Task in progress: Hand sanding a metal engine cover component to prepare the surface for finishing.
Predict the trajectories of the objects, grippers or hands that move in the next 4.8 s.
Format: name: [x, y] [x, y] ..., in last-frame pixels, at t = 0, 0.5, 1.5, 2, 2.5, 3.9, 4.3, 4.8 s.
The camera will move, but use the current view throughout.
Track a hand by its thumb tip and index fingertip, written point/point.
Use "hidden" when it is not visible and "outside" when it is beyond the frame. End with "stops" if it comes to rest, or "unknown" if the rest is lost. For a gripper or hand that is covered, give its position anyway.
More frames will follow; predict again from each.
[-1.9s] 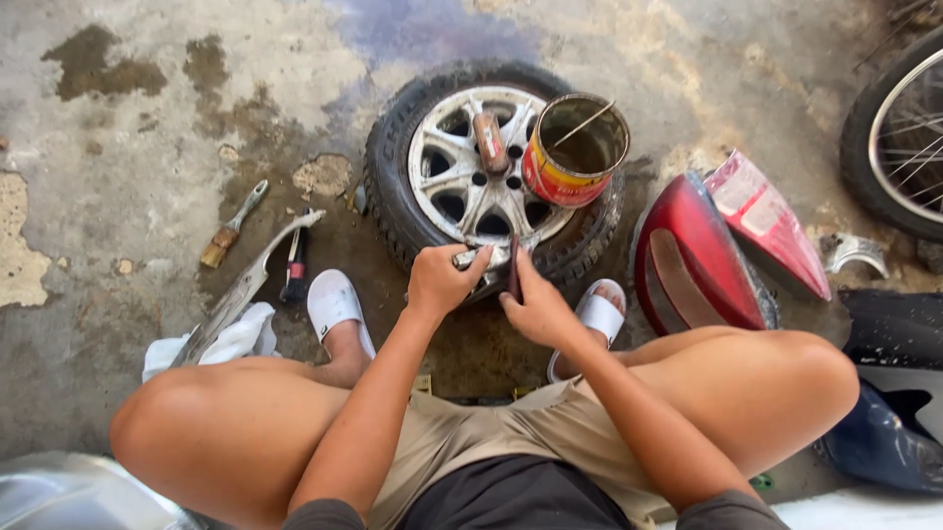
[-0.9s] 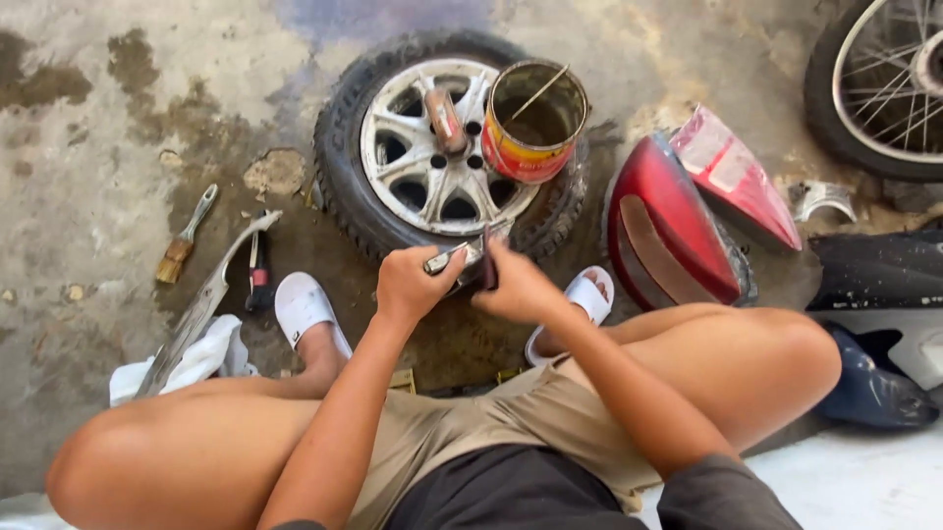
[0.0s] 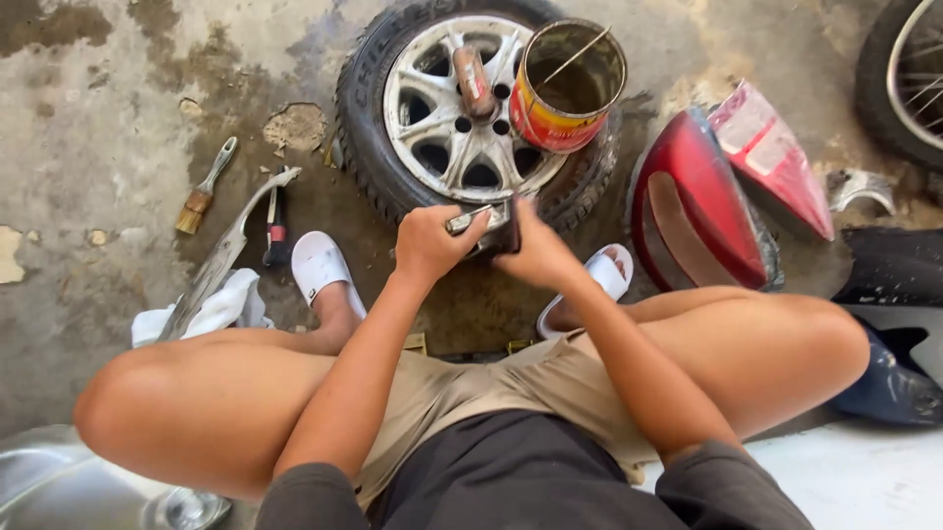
left hand: [483, 211]/[442, 239] [482, 217]/[440, 244] [480, 212]/[436, 246] [485, 210]/[461, 227] stops
right hand: [487, 263]/[507, 208] [468, 280]/[503, 211] [493, 266]/[518, 208] [491, 266]/[517, 199] [493, 261]/[516, 194] [488, 265]/[507, 211] [501, 258]/[516, 202] [488, 270]/[510, 211]

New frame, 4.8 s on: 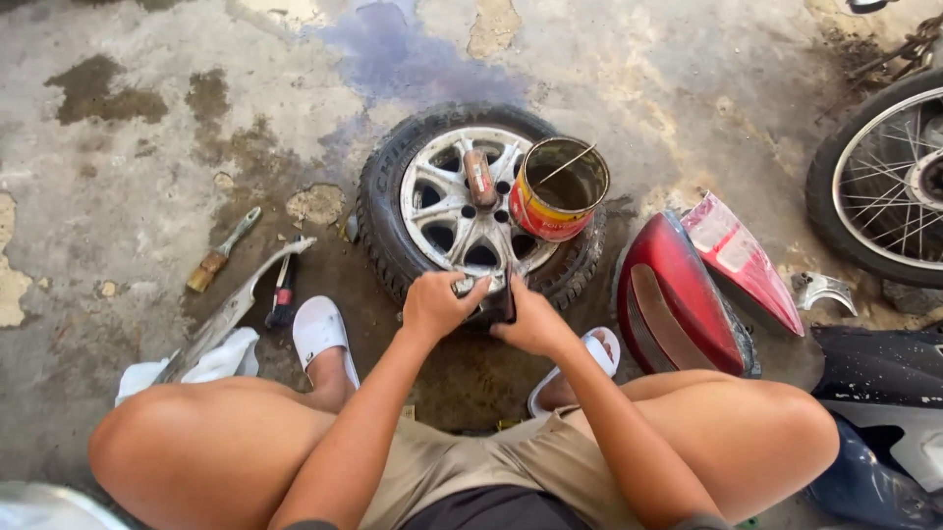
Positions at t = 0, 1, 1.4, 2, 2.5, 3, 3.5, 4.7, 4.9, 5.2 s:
right hand: [485, 332]/[507, 281] [505, 321]/[519, 268] [495, 332]/[510, 288] [496, 332]/[514, 279] [493, 335]/[513, 274] [500, 323]/[519, 259] [502, 323]/[520, 256] [497, 334]/[519, 291] [511, 321]/[520, 292] [517, 314]/[528, 279]

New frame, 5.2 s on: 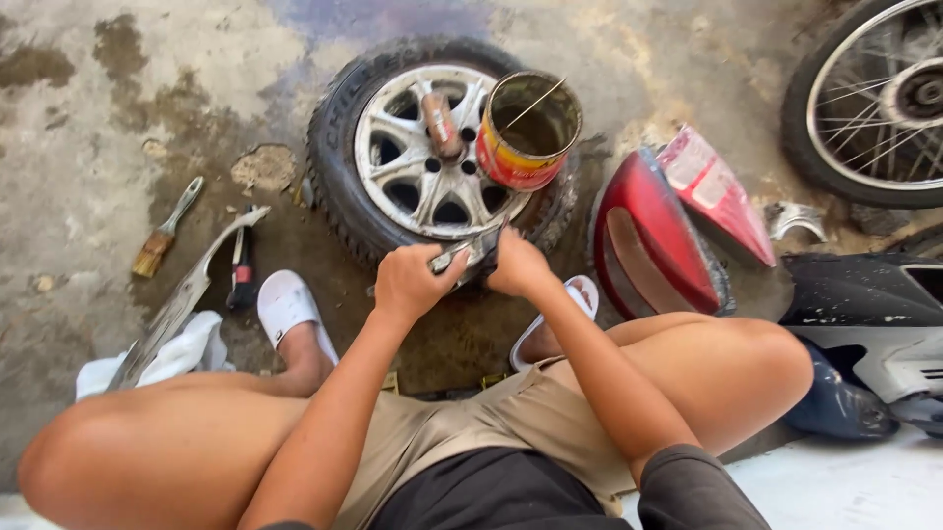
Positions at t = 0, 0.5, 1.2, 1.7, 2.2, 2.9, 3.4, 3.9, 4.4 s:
dark folded sandpaper: [492, 252] [490, 257] [489, 261] [490, 262] [492, 253] [517, 256] [504, 241] [497, 252] [494, 254]
right hand: [495, 276]/[504, 238] [495, 283]/[501, 249] [486, 290]/[492, 257] [479, 291]/[497, 253] [473, 289]/[500, 239] [520, 271]/[522, 265] [507, 272]/[507, 239] [499, 284]/[499, 238] [500, 285]/[504, 256]

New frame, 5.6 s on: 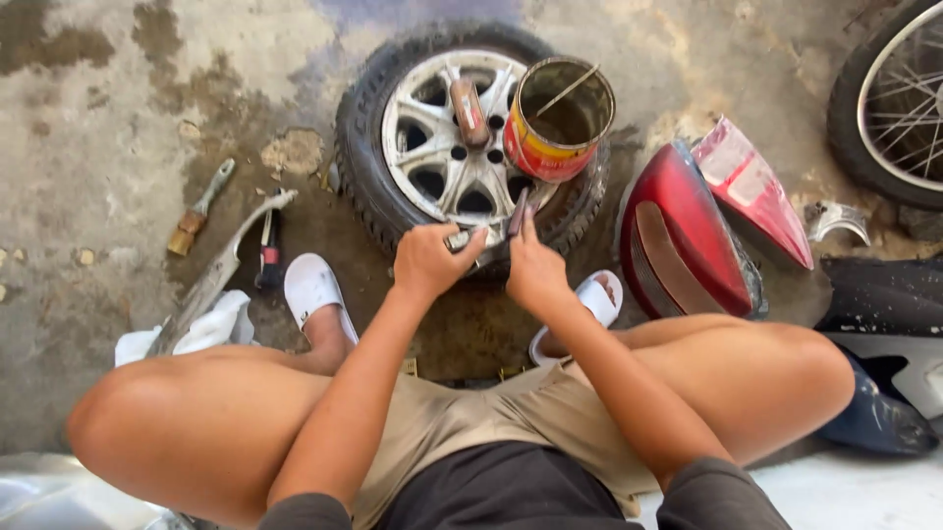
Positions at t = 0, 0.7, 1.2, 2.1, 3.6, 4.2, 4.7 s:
small silver metal engine cover: [491, 238] [483, 240] [486, 243] [483, 245] [475, 229] stops
dark folded sandpaper: [519, 215] [520, 206] [528, 211] [520, 239] [509, 244] stops
left hand: [483, 235]/[454, 249] [478, 234]/[449, 228] [477, 235]/[452, 251] [479, 241]/[459, 241] [464, 212]/[456, 218] stops
right hand: [524, 273]/[523, 227] [526, 248]/[525, 235] [529, 255]/[528, 230] [519, 250]/[528, 248] [503, 257]/[508, 256] [519, 252]/[499, 246] [510, 249]/[492, 238]

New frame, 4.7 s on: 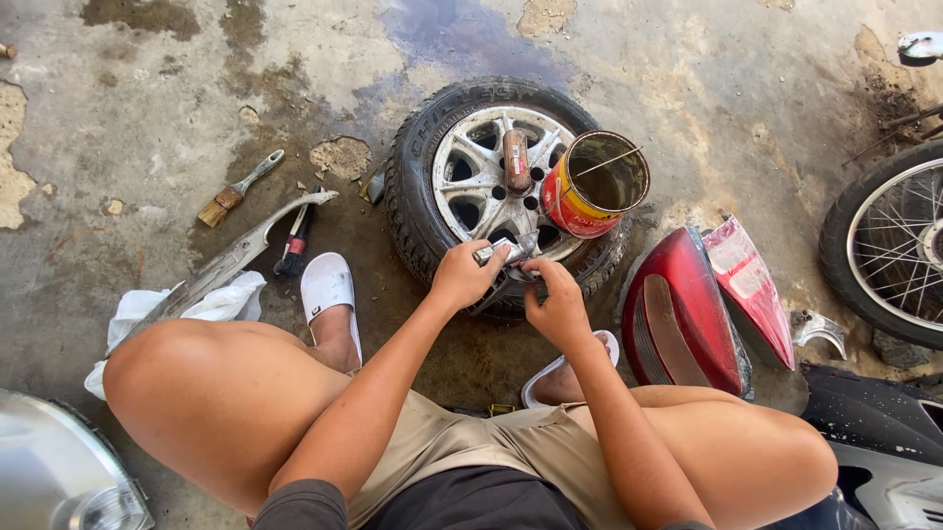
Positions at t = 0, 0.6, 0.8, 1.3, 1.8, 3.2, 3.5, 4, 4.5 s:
left hand: [505, 243]/[488, 246] [504, 250]/[497, 259] [509, 252]/[495, 256] [502, 250]/[486, 254] [504, 250]/[493, 261] [506, 247]/[492, 251] [506, 252]/[493, 257] [505, 248]/[496, 258] [498, 256]/[492, 277]
right hand: [533, 286]/[522, 271] [528, 281]/[521, 271] [534, 283]/[527, 274] [523, 295]/[519, 274] [513, 283]/[510, 284] [530, 274]/[528, 276] [529, 274]/[525, 277] [521, 280]/[517, 283] [513, 291]/[512, 289]

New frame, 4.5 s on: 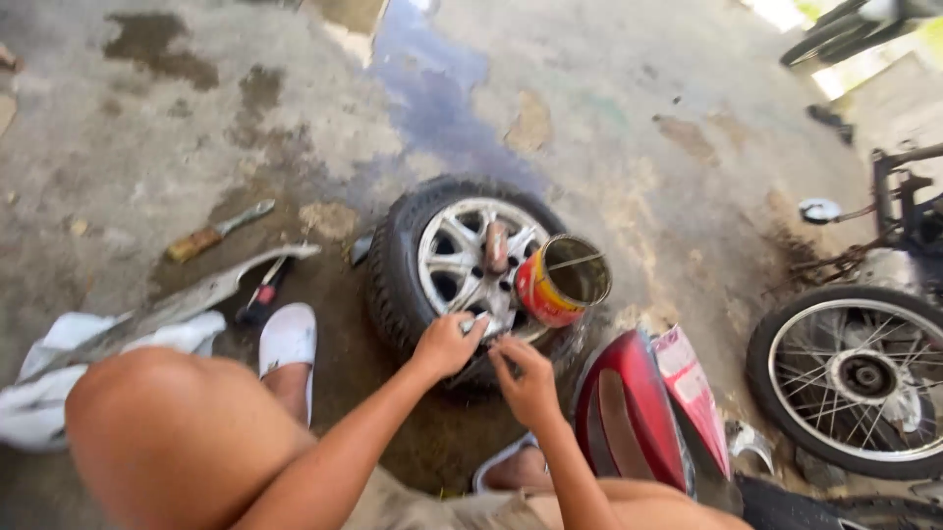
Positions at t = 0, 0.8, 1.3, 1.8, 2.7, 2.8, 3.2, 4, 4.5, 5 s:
left hand: [480, 317]/[471, 337] [484, 315]/[474, 326] [481, 316]/[473, 328] [490, 312]/[480, 327] [502, 335]/[484, 347] [496, 329]/[480, 348] [494, 322]/[478, 347] [496, 321]/[481, 322] [495, 319]/[483, 323] [495, 327]/[480, 325]
right hand: [493, 353]/[492, 351] [499, 343]/[496, 339] [504, 345]/[501, 340] [509, 341]/[503, 336] [514, 365]/[510, 358] [512, 362]/[508, 350] [518, 370]/[510, 344] stops

